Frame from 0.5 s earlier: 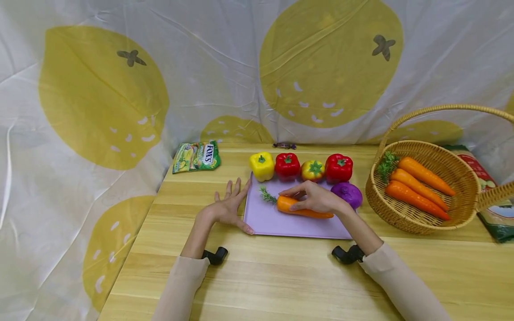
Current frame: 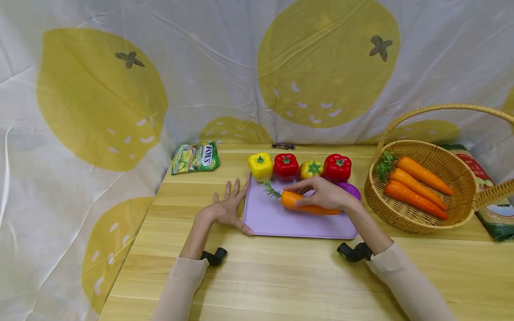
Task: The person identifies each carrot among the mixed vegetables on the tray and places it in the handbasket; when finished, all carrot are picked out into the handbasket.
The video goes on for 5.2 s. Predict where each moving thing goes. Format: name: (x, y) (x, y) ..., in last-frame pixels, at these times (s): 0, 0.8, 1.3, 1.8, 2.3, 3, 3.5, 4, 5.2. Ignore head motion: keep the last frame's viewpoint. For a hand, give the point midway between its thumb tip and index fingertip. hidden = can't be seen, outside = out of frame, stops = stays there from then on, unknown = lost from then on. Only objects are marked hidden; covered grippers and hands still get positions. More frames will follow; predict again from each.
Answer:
orange carrot with green leaves: (308, 203) (354, 186) (392, 178) (418, 172) (438, 170) (430, 175) (426, 177) (421, 183) (419, 184)
right hand: (285, 198) (329, 175) (367, 166) (399, 159) (415, 154) (403, 160) (401, 167) (398, 171) (397, 175)

